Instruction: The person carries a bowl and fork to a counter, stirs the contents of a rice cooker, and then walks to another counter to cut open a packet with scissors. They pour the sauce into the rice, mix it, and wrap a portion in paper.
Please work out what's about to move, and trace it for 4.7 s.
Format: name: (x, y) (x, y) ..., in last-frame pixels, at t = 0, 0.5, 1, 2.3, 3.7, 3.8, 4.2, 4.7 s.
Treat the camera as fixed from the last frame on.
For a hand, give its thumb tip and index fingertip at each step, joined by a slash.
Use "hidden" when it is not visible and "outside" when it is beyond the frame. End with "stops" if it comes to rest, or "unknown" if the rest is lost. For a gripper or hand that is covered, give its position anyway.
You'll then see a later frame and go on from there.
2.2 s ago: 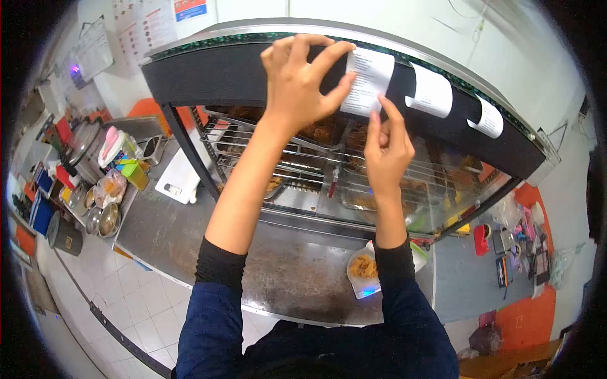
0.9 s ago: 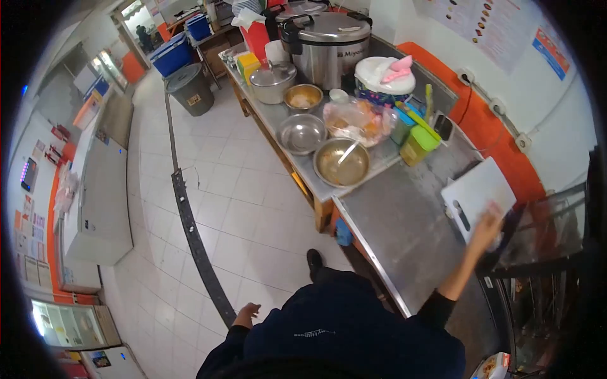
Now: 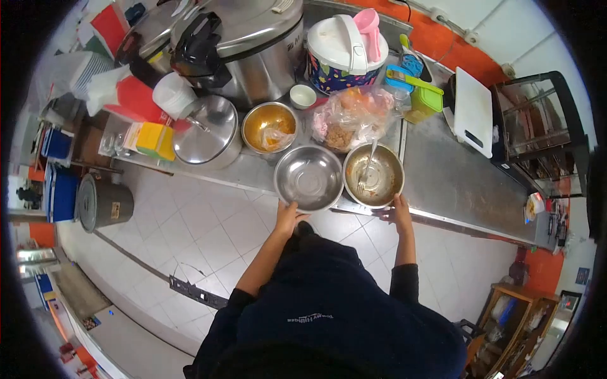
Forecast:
empty steel bowl: (308, 178) (229, 229) (184, 259) (71, 283) (37, 233) (36, 227) (33, 219) (33, 208)
metal fork: (367, 166) (367, 166) hidden (64, 269) (39, 227) (38, 222) (36, 214) (35, 203)
left hand: (296, 203)/(290, 195) (233, 257)/(232, 247) (201, 280)/(200, 276) (75, 290)/(78, 292) (39, 239)/(39, 240) (38, 233)/(38, 234) (35, 224)/(34, 226) (34, 212)/(35, 212)
right hand: (396, 193)/(391, 194) (381, 191)/(384, 199) (348, 163)/(354, 166) (58, 266)/(59, 266) (36, 228)/(36, 227) (36, 223)/(36, 222) (34, 213)/(34, 213) (33, 202)/(34, 200)

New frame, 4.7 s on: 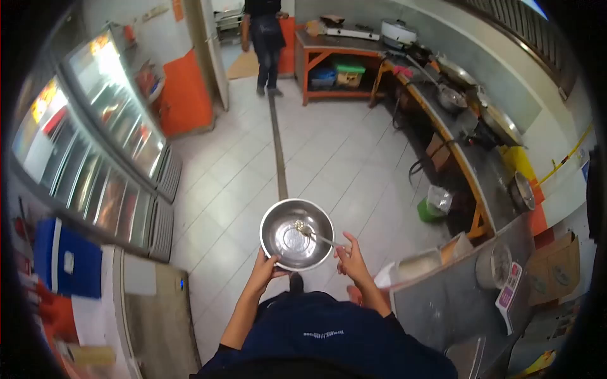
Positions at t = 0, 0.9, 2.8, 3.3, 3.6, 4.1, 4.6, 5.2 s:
empty steel bowl: (297, 234) (272, 81) hidden hidden hidden hidden hidden hidden
metal fork: (321, 238) (280, 80) hidden hidden hidden hidden hidden hidden
left hand: (279, 256)/(273, 241) (266, 87)/(261, 88) (294, 140)/(299, 145) (339, 179)/(338, 179) (316, 248)/(318, 251) outside unknown
right hand: (339, 248)/(343, 237) (288, 82)/(287, 83) (254, 89)/(255, 98) (224, 122)/(220, 117) (184, 176)/(179, 171) outside unknown

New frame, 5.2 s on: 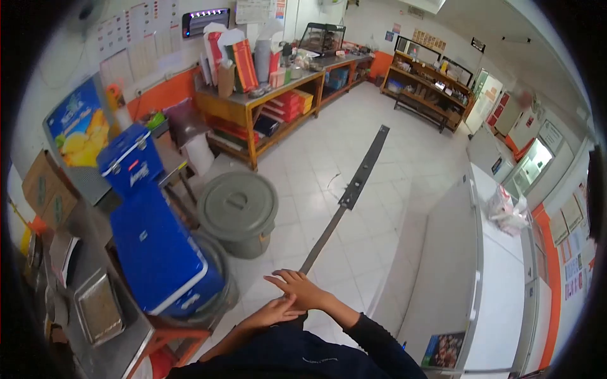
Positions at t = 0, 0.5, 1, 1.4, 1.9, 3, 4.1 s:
steel pot lid: hidden (293, 66) (293, 66) (293, 66) (293, 66) (322, 59) (318, 62)
red plastic rice spoon: hidden hidden hidden hidden hidden (302, 53) (294, 66)
left hand: (293, 294)/(299, 300) (381, 186)/(381, 191) (340, 93)/(338, 93) (333, 77)/(330, 75) (297, 59)/(297, 60) (328, 44)/(326, 45) (294, 70)/(292, 70)
right hand: (281, 303)/(269, 276) (374, 196)/(375, 185) (342, 97)/(330, 107) (341, 73)/(333, 82) (335, 69)/(334, 71) (323, 49)/(322, 48) (309, 55)/(308, 57)

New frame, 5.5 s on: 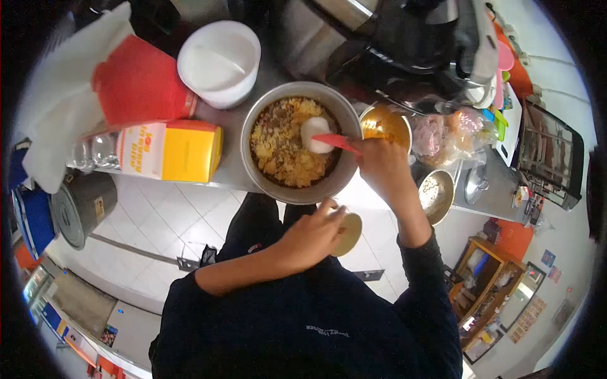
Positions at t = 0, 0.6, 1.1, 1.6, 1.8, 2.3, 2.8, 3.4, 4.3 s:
red plastic rice spoon: (337, 142) (326, 140) (329, 148) (277, 168) (298, 138) (287, 141) (257, 158) (269, 142) (271, 156)
small pale yellow cup: (343, 233) (375, 185) (372, 196) stops
left hand: (334, 234)/(340, 212) (367, 209)/(368, 192) (267, 205)/(261, 190) (262, 181)/(239, 155) (263, 181)/(245, 156) (264, 181)/(249, 157) stops
right hand: (365, 156)/(358, 145) (333, 164)/(336, 150) (350, 155)/(351, 153) (309, 159)/(315, 155) (321, 152)/(327, 146) (314, 149)/(314, 136) (280, 167)/(278, 156) (292, 152)/(294, 145) (296, 163)/(297, 158)

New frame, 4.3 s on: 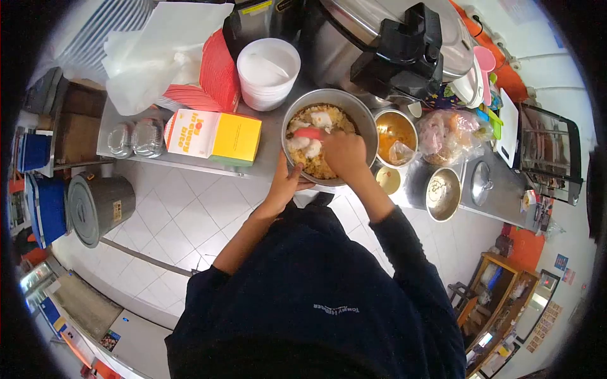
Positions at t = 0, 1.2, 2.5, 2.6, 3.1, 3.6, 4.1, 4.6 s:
red plastic rice spoon: (311, 135) (302, 154) (326, 121) (325, 122) (345, 123) (310, 146) (319, 140) (353, 125)
right hand: (327, 149)/(327, 146) (320, 163)/(324, 160) (331, 141)/(331, 137) (337, 137)/(339, 135) (344, 135)/(348, 133) (328, 158)/(330, 156) (334, 150)/(334, 151) (370, 137)/(374, 142)

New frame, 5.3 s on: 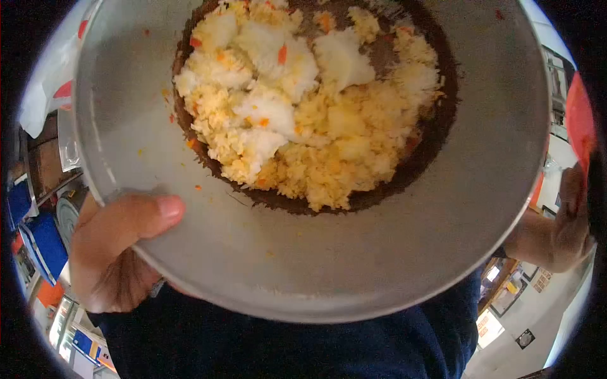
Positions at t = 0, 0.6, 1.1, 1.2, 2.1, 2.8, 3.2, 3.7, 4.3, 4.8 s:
metal pot of fried rice: (311, 114) (295, 111) (294, 83) (289, 83) (269, 87) (279, 62) stops
red plastic rice spoon: (580, 121) (573, 93) (292, 100) (285, 114) (253, 70) (282, 77) (334, 62) (417, 51) hidden hidden
pink plastic scoop: outside outside outside outside outside outside outside (516, 36) outside outside
left hand: (155, 188)/(170, 151) (143, 209)/(152, 141) (231, 142)/(228, 109) (233, 136)/(229, 106) (241, 124)/(237, 111) (247, 114)/(225, 110) (471, 19)/outside outside unknown

